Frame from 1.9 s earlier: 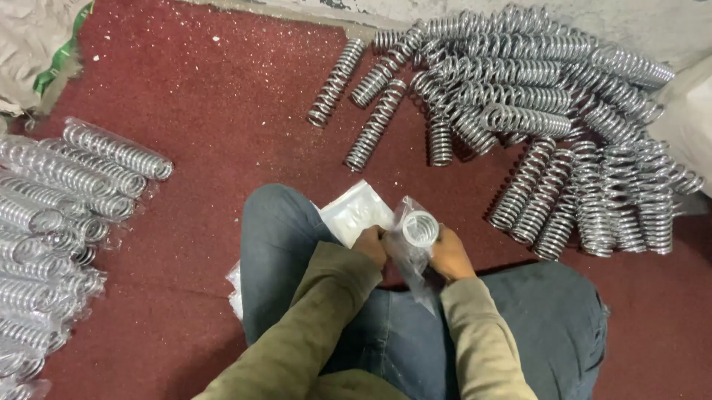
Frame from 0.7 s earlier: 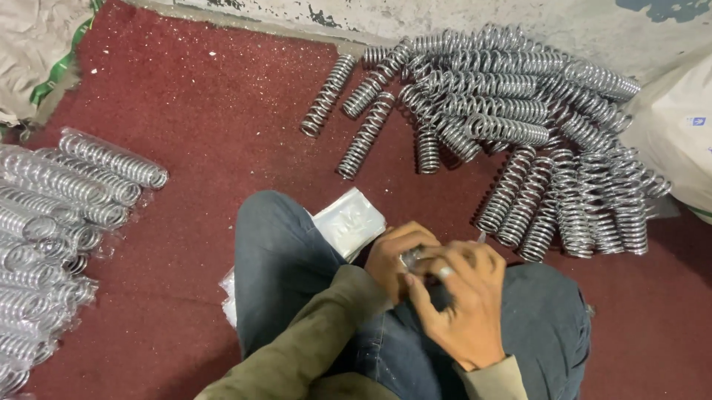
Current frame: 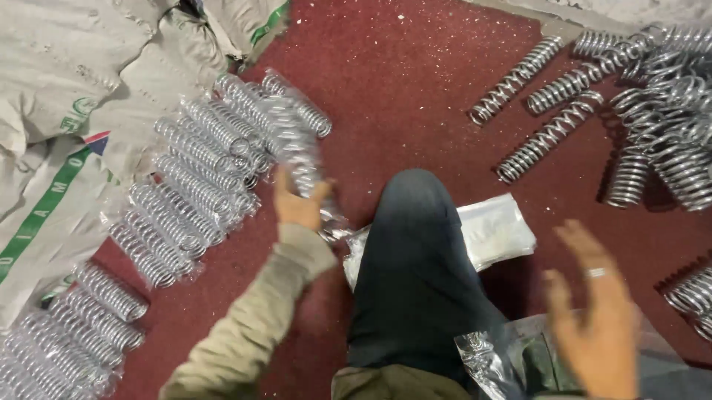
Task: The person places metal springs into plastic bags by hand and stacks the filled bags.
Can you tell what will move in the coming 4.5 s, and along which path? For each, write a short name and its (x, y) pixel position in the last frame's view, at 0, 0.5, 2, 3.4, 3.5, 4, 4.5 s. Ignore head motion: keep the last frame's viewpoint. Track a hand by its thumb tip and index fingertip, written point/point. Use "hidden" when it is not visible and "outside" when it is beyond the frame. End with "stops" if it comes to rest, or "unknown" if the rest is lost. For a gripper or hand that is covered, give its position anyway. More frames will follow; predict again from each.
chrome coil spring: (692, 291) outside (607, 291) (567, 280) (571, 286) (587, 252) (586, 336)
clear plastic bag: (528, 358) (528, 358) (517, 395) (549, 276) (554, 283) (579, 243) (568, 330)
left hand: (333, 182)/(295, 159) (337, 165)/(335, 145) (508, 347)/(523, 357) (517, 277)/(521, 255) (523, 279)/(528, 253) (583, 296)/(565, 266) (648, 363)/(620, 349)
right hand: (553, 274)/(559, 232) (632, 275)/outside (587, 341)/(565, 358) (557, 287)/(569, 281) (568, 280)/(579, 278) (549, 328)/(599, 278) (640, 345)/(695, 333)

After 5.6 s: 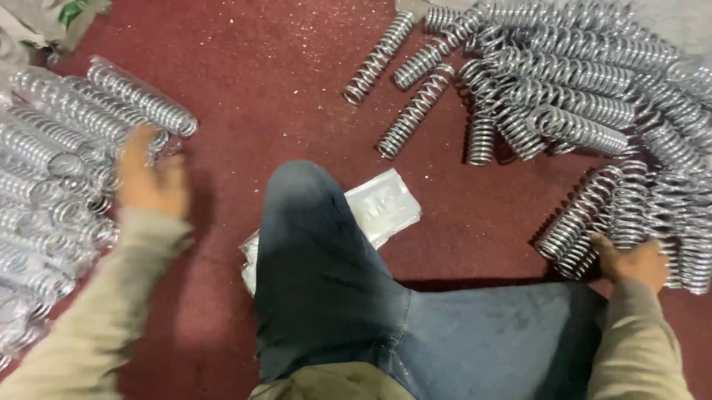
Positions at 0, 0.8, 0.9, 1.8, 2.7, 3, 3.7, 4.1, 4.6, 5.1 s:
chrome coil spring: (630, 211) (467, 244) (471, 249) (470, 253) (456, 240) (454, 238) (294, 159) outside hidden hidden
chrome coil spring: (578, 212) (578, 212) (578, 212) (578, 212) (578, 212) (578, 212) (538, 203) (529, 201) (473, 243) (486, 259)
clear plastic bag: hidden (383, 194) (402, 188) (437, 345) (426, 299) (471, 234) (296, 152) outside hidden hidden
clear plastic bag: hidden hidden hidden (382, 188) (382, 188) (382, 188) (382, 188) (382, 188) (381, 190) (441, 248)
left hand: (169, 159)/(155, 130) (389, 156)/(381, 154) (415, 172)/(398, 174) (448, 317)/(444, 308) (437, 217)/(432, 232) (421, 230)/(421, 221) (297, 200)/(284, 188) outside (380, 170)/(369, 170) (442, 216)/(444, 214)
right hand: (592, 235)/(655, 245) (429, 243)/(475, 211) (439, 241)/(498, 200) (498, 313)/(489, 322) (457, 237)/(459, 230) (456, 242)/(464, 225) (507, 211)/(507, 212) (511, 199)/(533, 213) (432, 245)/(455, 224) (491, 216)/(505, 204)

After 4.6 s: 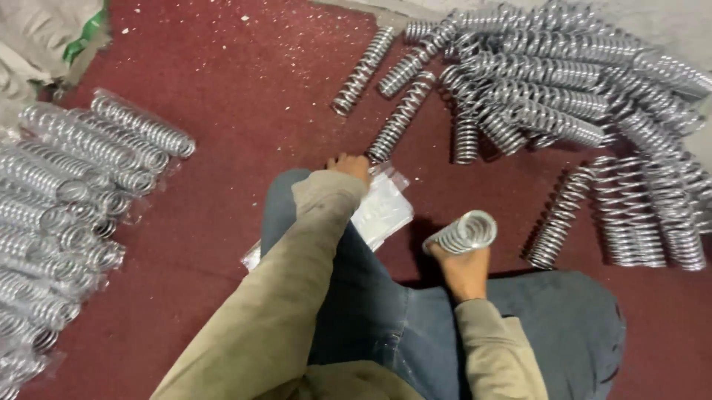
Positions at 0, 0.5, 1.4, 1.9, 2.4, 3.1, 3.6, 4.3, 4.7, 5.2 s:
chrome coil spring: (463, 233) (470, 243) (472, 230) (460, 234) (454, 202) outside hidden hidden hidden hidden
chrome coil spring: (562, 218) (562, 218) (562, 218) (562, 218) (562, 218) (562, 217) (468, 231) (473, 237) stops
clear plastic bag: (376, 194) (428, 236) (489, 253) (457, 227) (456, 195) outside hidden hidden hidden hidden
clear plastic bag: hidden hidden hidden hidden hidden hidden (376, 202) (443, 318) (452, 342) (442, 310)
left hand: (374, 176)/(364, 176) (428, 207)/(430, 206) (459, 207)/(462, 214) (425, 225)/(421, 229) (451, 243)/(434, 222) (99, 183)/(51, 175) (352, 186)/(355, 184) (426, 274)/(430, 249) (480, 310)/(482, 273) (455, 238)/(458, 247)
right hand: (428, 242)/(448, 220) (471, 202)/(483, 190) (502, 220)/(493, 223) (461, 236)/(464, 228) (446, 268)/(449, 231) (544, 223)/(557, 228) (431, 237)/(454, 219) (508, 244)/(485, 241) (490, 283)/(495, 286) (496, 262)/(493, 265)

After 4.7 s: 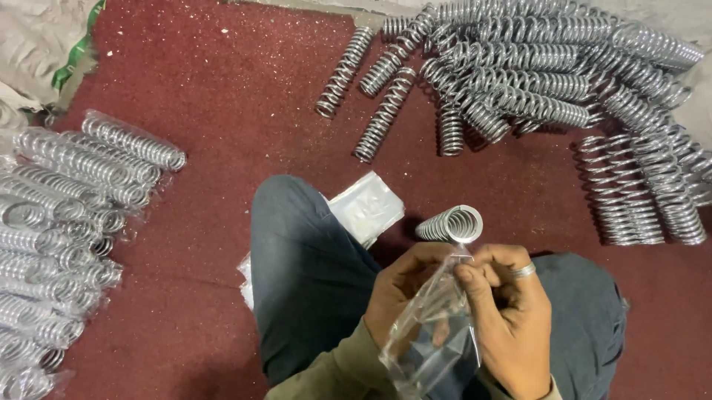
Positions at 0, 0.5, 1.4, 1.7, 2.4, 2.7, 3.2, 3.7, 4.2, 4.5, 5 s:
chrome coil spring: (449, 226) (449, 226) (450, 228) (449, 204) outside hidden hidden hidden hidden hidden hidden
chrome coil spring: (603, 191) (603, 191) (603, 191) (603, 191) (577, 186) (568, 184) (450, 213) stops
clear plastic bag: (432, 328) (425, 299) (453, 228) (456, 199) outside hidden hidden hidden hidden hidden hidden
clear plastic bag: hidden hidden hidden hidden hidden hidden (365, 198) (426, 242) (411, 320) (444, 279) (443, 230)
left hand: (455, 295)/(458, 259) (435, 227)/(439, 236) (419, 233)/(427, 212) (440, 242)/(425, 219) outside (251, 169)/(248, 164) (340, 184)/(341, 183) (388, 223)/(396, 208) (421, 246)/(432, 274) (440, 204)/(441, 213) (410, 218)/(411, 218)
right hand: (465, 267)/(470, 270) (475, 247)/(473, 250) (441, 248)/(443, 229) (439, 259)/(438, 227) (526, 217)/(538, 206) (548, 202)/(593, 184) (417, 227)/(438, 208) (472, 198)/(458, 211) (456, 271)/(456, 279) (480, 213)/(482, 216) (449, 218)/(451, 210)

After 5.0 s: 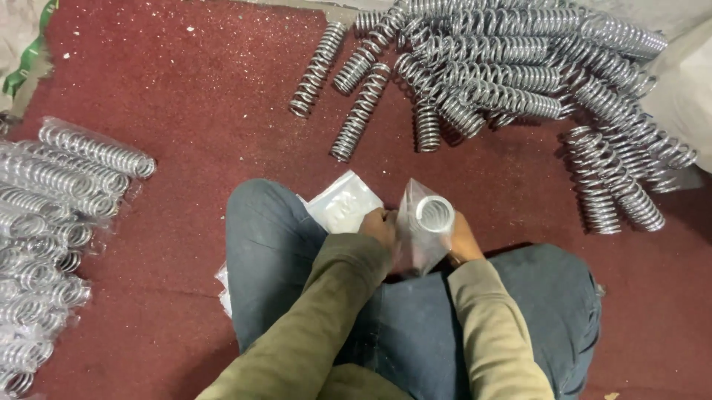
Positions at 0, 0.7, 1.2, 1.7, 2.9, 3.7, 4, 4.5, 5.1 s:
chrome coil spring: (427, 218) (392, 176) outside hidden hidden hidden hidden hidden hidden
chrome coil spring: (626, 184) (626, 184) (603, 190) (589, 193) (459, 230) (445, 224) (445, 226) (311, 153) outside
chrome coil spring: (592, 183) (592, 183) (592, 183) (592, 183) (592, 183) (592, 183) (592, 183) (553, 184) (516, 184)
clear plastic bag: (423, 230) (394, 171) outside hidden hidden hidden hidden hidden hidden
clear plastic bag: hidden hidden hidden hidden (453, 324) (454, 231) (458, 227) (314, 148) outside
left hand: (390, 219)/(392, 219) (397, 218)/(377, 209) outside (292, 187)/(282, 183) (446, 280)/(451, 268) (404, 207)/(408, 229) (413, 238)/(418, 206) (322, 205)/(310, 195) outside
right hand: (427, 218)/(429, 209) (440, 244)/(445, 209) (471, 176)/(484, 170) (564, 185)/(584, 198) (471, 276)/(475, 280) (444, 240)/(449, 233) (448, 247)/(463, 216) (475, 233)/(479, 210) (507, 182)/(514, 185)

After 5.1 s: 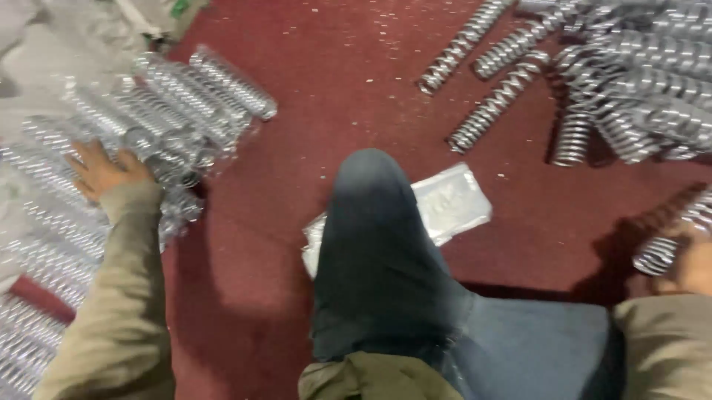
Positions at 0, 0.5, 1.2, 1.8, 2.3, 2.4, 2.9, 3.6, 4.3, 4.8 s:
chrome coil spring: (679, 236) (578, 262) (592, 258) (592, 258) (592, 258) (592, 258) (578, 259) (583, 260) (553, 256) (560, 203)
clear plastic bag: hidden (459, 202) (544, 364) (554, 325) (528, 328) (539, 318) (555, 303) (570, 293) (563, 257) (570, 195)
left hand: (134, 151)/(107, 144) (439, 190)/(432, 180) (549, 314)/(571, 288) (578, 245)/(574, 253) (572, 268)/(565, 281) (579, 259)/(570, 269) (563, 231)/(548, 221) (555, 246)/(558, 252) (506, 258)/(506, 236) (537, 263)/(521, 240)
right hand: (661, 228)/(668, 234) (529, 253)/(554, 241) (636, 314)/(630, 312) (638, 268)/(634, 279) (618, 305)/(606, 315) (623, 292)/(614, 301) (626, 244)/(607, 247) (605, 221)/(591, 234) (535, 231)/(535, 230) (547, 272)/(545, 251)

